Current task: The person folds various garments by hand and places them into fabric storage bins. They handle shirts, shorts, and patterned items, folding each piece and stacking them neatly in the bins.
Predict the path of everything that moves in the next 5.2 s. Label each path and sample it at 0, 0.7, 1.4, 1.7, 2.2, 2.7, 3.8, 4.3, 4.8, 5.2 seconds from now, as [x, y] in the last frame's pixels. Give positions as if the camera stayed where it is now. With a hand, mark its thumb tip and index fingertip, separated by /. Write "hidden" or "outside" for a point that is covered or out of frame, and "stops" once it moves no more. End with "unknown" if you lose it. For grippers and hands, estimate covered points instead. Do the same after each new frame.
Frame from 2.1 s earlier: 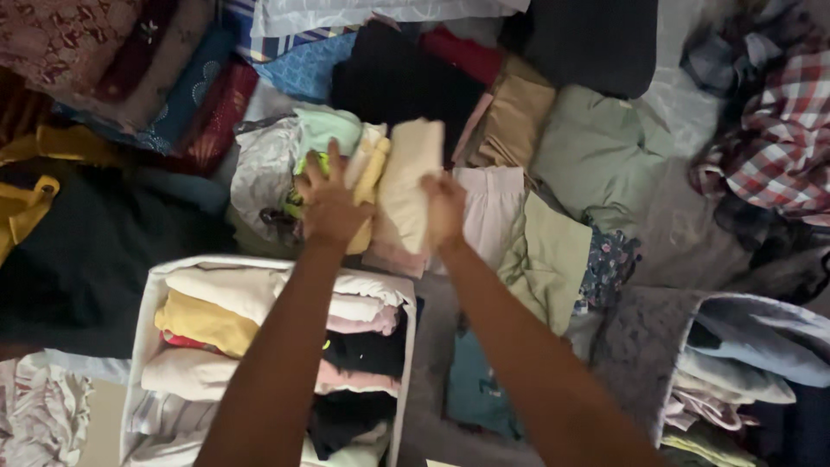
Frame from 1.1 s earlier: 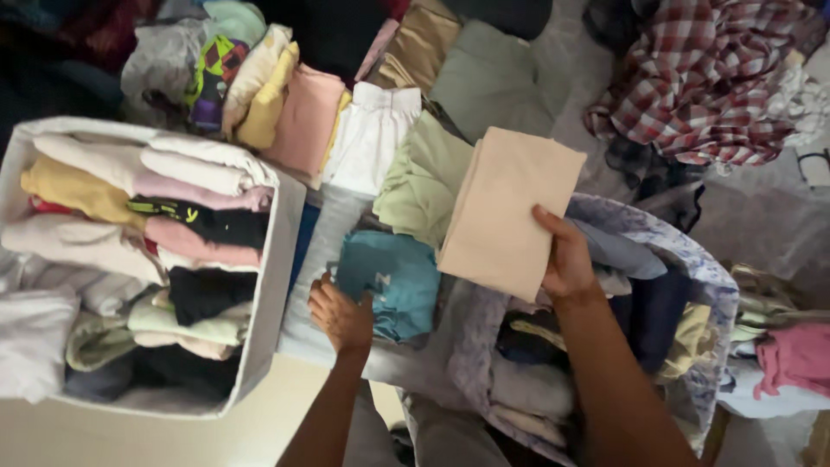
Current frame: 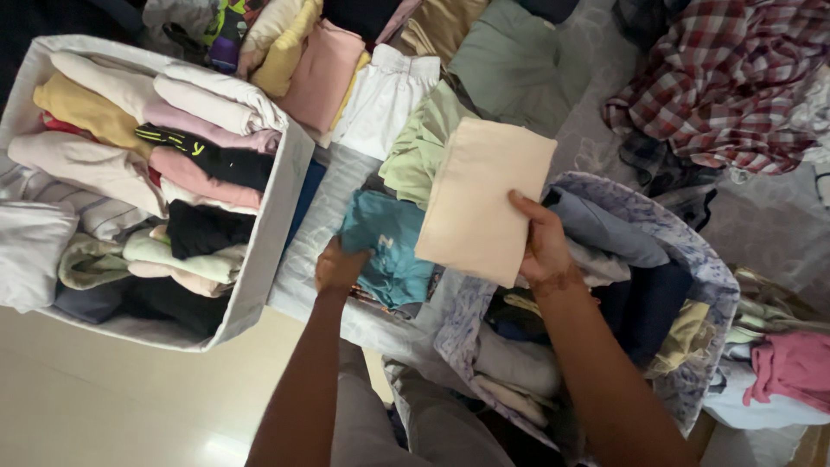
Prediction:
beige folded garment: [486, 200] [503, 196] [604, 216] [754, 280] [659, 312] [643, 330] [668, 338] [676, 367] [665, 346] [682, 361]
teal shirt with Z print: [386, 246] [331, 151] [333, 169] stops
grey shorts with orange print: [396, 309] [396, 309] [391, 268] [486, 252] [773, 357] stops
left hand: [371, 252]/[342, 239] [330, 195]/[313, 187] [365, 266]/[363, 247] [450, 249]/[451, 209] [589, 271]/[614, 293] [604, 338]/[636, 276] [658, 410]/[678, 320] [627, 350]/[677, 289] [669, 365]/[665, 302] [656, 343]/[670, 267]
right hand: [514, 194]/[492, 185] [534, 192]/[512, 179] [642, 227]/[618, 202] [796, 309]/[776, 263] [665, 361]/[681, 334] [674, 339]/[641, 305] [683, 369]/[663, 317] [742, 374]/[685, 343] [679, 375]/[694, 332] [723, 384]/[765, 355]

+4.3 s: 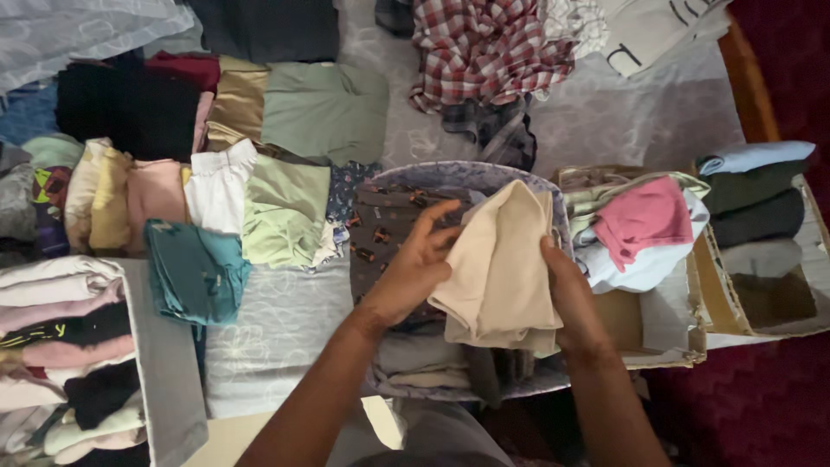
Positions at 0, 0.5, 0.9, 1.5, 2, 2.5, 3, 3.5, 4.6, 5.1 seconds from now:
beige folded garment: [501, 266] [476, 256] [482, 261] [471, 267] [473, 278] [455, 252] [450, 233] [555, 267] [600, 303] [488, 271]
grey shorts with orange print: [392, 240] [392, 240] [392, 240] [392, 240] [392, 240] [392, 240] [392, 240] [392, 240] [422, 247] [352, 256]
left hand: [451, 277]/[461, 210] [478, 269]/[461, 225] [453, 260]/[432, 201] [452, 251]/[459, 228] [454, 259]/[453, 254] [442, 241]/[438, 241] [419, 226]/[425, 221] [539, 297]/[545, 242] [448, 243]/[429, 219] [282, 270]/[297, 236]
right hand: [546, 242]/[512, 242] [495, 271]/[494, 233] [520, 259]/[531, 222] [498, 262]/[484, 235] [509, 236]/[501, 213] [474, 272]/[470, 223] [462, 311]/[446, 271] [564, 278]/[539, 260] [623, 309]/[608, 286] [512, 274]/[500, 251]

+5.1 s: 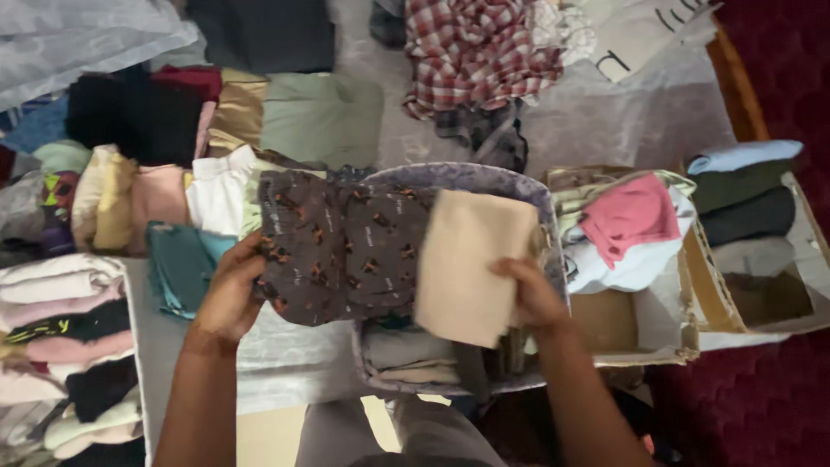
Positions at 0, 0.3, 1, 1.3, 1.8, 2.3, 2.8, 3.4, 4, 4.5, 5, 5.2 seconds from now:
beige folded garment: [475, 266] [433, 296] hidden hidden hidden hidden hidden hidden hidden hidden hidden hidden
grey shorts with orange print: [340, 249] [397, 241] [418, 255] [483, 221] [710, 228] [754, 301] [782, 325] [698, 368] [508, 350] [508, 330] [517, 340] [520, 334]
left hand: [273, 262]/[288, 230] [422, 272]/[421, 233] [391, 253]/[391, 241] [438, 210]/[444, 216] [463, 333]/[485, 312] [540, 310]/[569, 311] [505, 335]/[536, 338] [480, 347]/[506, 343] [512, 344]/[530, 325] [489, 350]/[513, 335] [494, 351]/[506, 322] [501, 345]/[514, 325]
right hand: [498, 268]/[487, 247] [420, 241]/[407, 235] [451, 250]/[449, 245] [538, 214]/[516, 214] [731, 252]/[746, 232] [768, 336]/[784, 321] [788, 365]/[792, 351] [746, 388]/[728, 387] [539, 340]/[533, 330] [523, 311]/[537, 314] [528, 313]/[541, 309] [531, 314]/[536, 313]

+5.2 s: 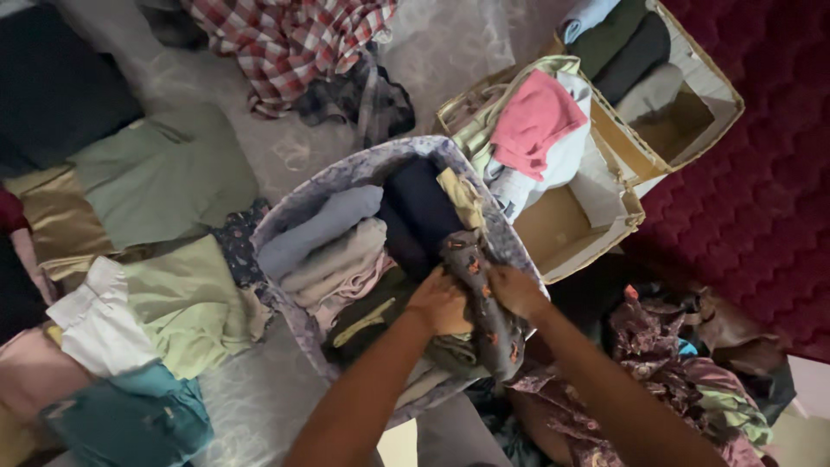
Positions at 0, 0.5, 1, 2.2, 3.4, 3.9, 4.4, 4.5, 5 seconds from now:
grey shorts with orange print: [484, 305] [496, 296] [498, 274] hidden hidden hidden hidden hidden hidden
cream folded garment: hidden hidden hidden hidden hidden [75, 349] [106, 342] [97, 339] [90, 285]
stack of cream, yellow and pink folded clothes: outside outside outside outside [6, 386] outside [7, 380] [11, 376] outside
left hand: [473, 319]/[476, 291] [485, 319]/[478, 301] [475, 301]/[477, 291] outside [64, 377]/outside [69, 391]/outside [86, 375]/[2, 365] [87, 376]/[4, 365] [99, 378]/[70, 378]
right hand: [487, 272]/[492, 266] [481, 265]/[474, 277] [506, 315]/[519, 277] [104, 416]/[119, 366] [87, 411]/[86, 386] [62, 374]/[68, 370] [104, 361]/[99, 340] [104, 362]/[104, 336] [90, 293]/[98, 271]

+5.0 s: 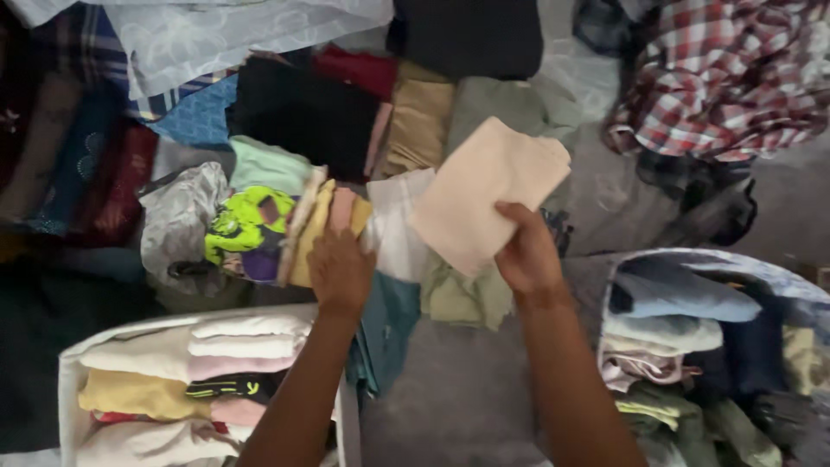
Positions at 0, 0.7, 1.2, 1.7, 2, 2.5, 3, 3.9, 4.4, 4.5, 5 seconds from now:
teal shirt with Z print: [385, 331] [769, 361] [700, 324] [770, 374] outside [711, 338] [668, 320] [792, 395] outside outside [795, 443]
cream folded garment: [490, 195] outside outside outside [701, 338] [704, 269] [703, 266] [793, 276] outside outside [764, 333]
left hand: [365, 251]/[341, 234] [700, 358]/[665, 301] [740, 393]/[750, 365] [737, 365]/[790, 329] [752, 371]/outside outside [672, 333]/[624, 275] [817, 350]/outside outside outside [725, 454]/[741, 435]
right hand: [501, 206]/[493, 183] outside outside outside [795, 402]/[739, 354] [684, 333]/[643, 310] [698, 354]/[701, 323] outside/[802, 337] outside outside outside

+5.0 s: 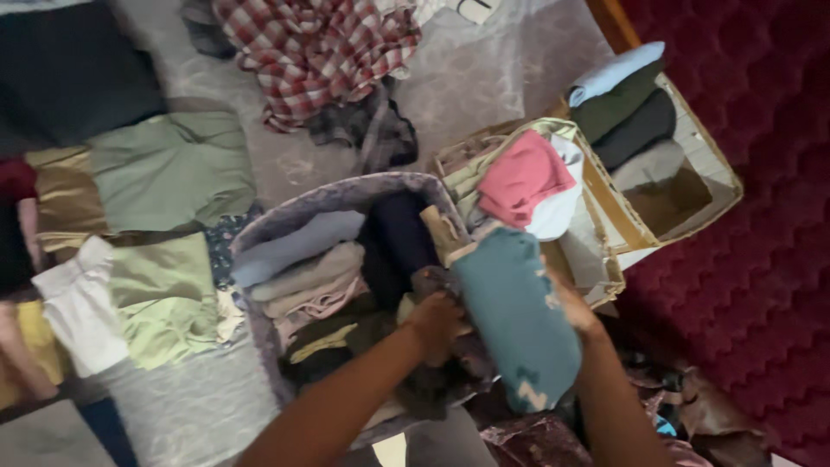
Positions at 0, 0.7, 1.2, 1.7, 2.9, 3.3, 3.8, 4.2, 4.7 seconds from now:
teal shirt with Z print: [516, 315] [421, 257] [415, 257] [428, 269] [428, 269] [428, 269] [428, 269] [428, 269] hidden
cream folded garment: [473, 240] [408, 195] [398, 202] [401, 204] [401, 204] hidden hidden hidden hidden
light green folded garment: [163, 298] [163, 298] [163, 298] [163, 298] [168, 298] [156, 293] [211, 316] stops
pale pink garment: hidden hidden hidden hidden [224, 303] [137, 337] [304, 223] [333, 271] [369, 251]
white and blue floral garment: [228, 315] [228, 315] [228, 315] hidden hidden [139, 297] [377, 199] [319, 326] [330, 299]
left hand: [444, 359]/[463, 334] [334, 290]/[338, 274] [327, 306]/[326, 289] [213, 326]/[194, 306] [196, 325]/[176, 300] [159, 335]/[133, 316] [232, 291]/[246, 292] [303, 304]/[331, 273] [318, 308]/[357, 279]
right hand: [533, 280]/[522, 262] [441, 216]/[456, 193] [364, 280]/[376, 227] [257, 259]/[249, 234] [204, 314]/[230, 288] [154, 362]/[169, 302] [339, 237]/[346, 188] [375, 284]/[385, 239] [378, 259]/[382, 225]

